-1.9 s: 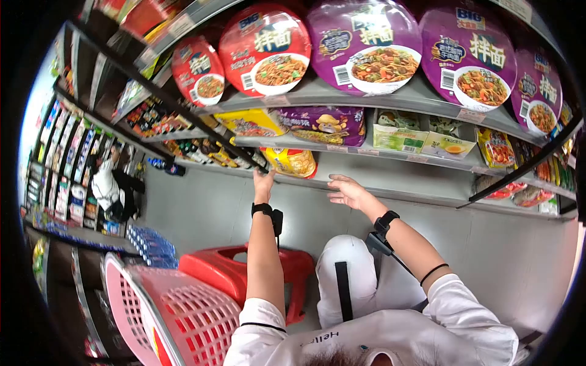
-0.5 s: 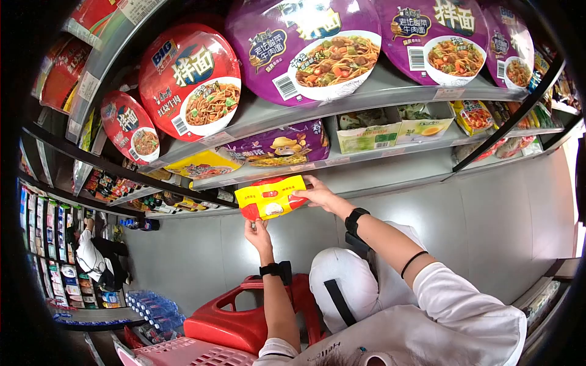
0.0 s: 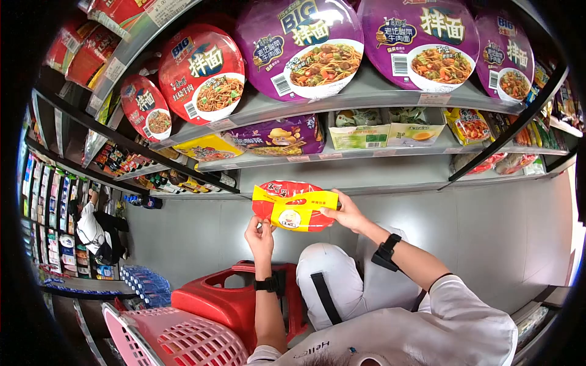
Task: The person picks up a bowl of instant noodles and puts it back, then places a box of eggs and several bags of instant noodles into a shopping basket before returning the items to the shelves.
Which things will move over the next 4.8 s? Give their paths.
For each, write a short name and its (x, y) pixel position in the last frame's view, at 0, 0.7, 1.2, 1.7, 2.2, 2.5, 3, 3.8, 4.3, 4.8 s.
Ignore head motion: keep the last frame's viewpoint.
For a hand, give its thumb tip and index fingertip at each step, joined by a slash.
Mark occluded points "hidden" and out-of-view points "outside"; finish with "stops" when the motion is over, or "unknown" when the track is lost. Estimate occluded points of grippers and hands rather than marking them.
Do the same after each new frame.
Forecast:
yellow and red noodle bag: (294, 206) hidden hidden hidden hidden hidden outside hidden hidden (284, 229)
right hand: (320, 209)/(325, 193) outside outside unknown

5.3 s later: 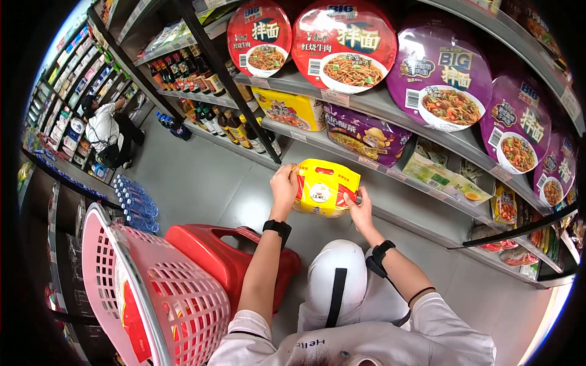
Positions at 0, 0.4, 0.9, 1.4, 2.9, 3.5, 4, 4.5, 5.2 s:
yellow and red noodle bag: (323, 188) (322, 165) (329, 167) (306, 154) (309, 156) stops
left hand: (295, 168)/(294, 167) (298, 159)/(296, 151) (325, 164)/(312, 142) (294, 167)/(292, 140) (295, 158)/(275, 138) (292, 304)/(288, 282) outside/(125, 356) (124, 339)/(116, 328) unknown
right hand: (345, 194)/(352, 192) (342, 170)/(350, 165) (351, 160)/(353, 158) (319, 148)/(321, 150) (334, 153)/(338, 149) (228, 242)/(221, 228) (160, 360)/(164, 349) (158, 357)/(159, 346) outside/(99, 330)

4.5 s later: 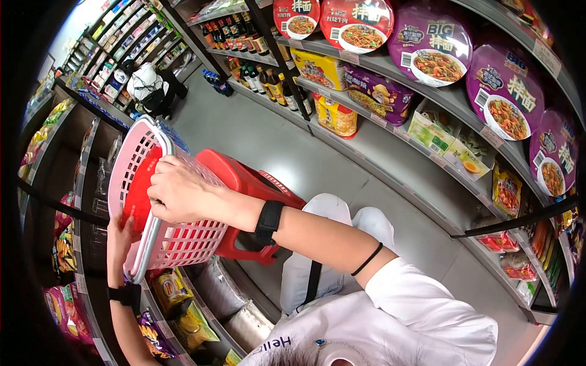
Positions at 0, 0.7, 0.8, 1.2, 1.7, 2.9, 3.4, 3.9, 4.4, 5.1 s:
red noodle bag: (139, 195) (84, 179) (70, 165) (204, 113) (368, 148) (377, 155) (383, 146) (378, 138) stops
right hand: (157, 205)/(162, 199) (130, 232)/(134, 138) (116, 224)/(127, 118) (274, 139)/outside (382, 176)/(405, 134) (385, 169)/(400, 155) (396, 155)/(408, 145) (389, 147)/(394, 146) (389, 151)/(401, 144) (195, 184)/(190, 168)

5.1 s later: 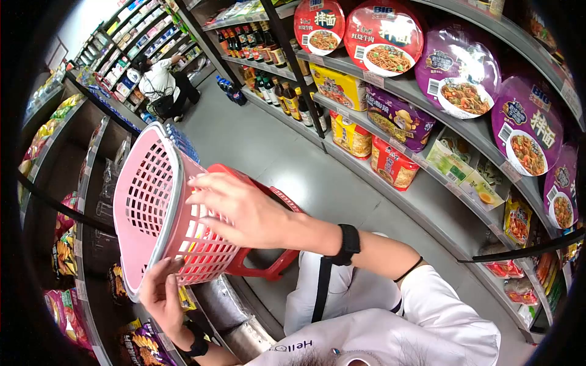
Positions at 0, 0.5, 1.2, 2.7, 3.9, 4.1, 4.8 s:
red noodle bag: (197, 240) hidden hidden (73, 177) (390, 185) (400, 178) (442, 239)
left hand: (174, 274)/(170, 258) (129, 225)/(132, 216) (187, 229)/(190, 220) unknown
right hand: (209, 219)/(204, 200) (166, 244)/(166, 229) (166, 242)/(167, 228) (141, 280)/(119, 166) (439, 202)/(435, 166) (421, 243)/(434, 188) (450, 281)/(461, 241)

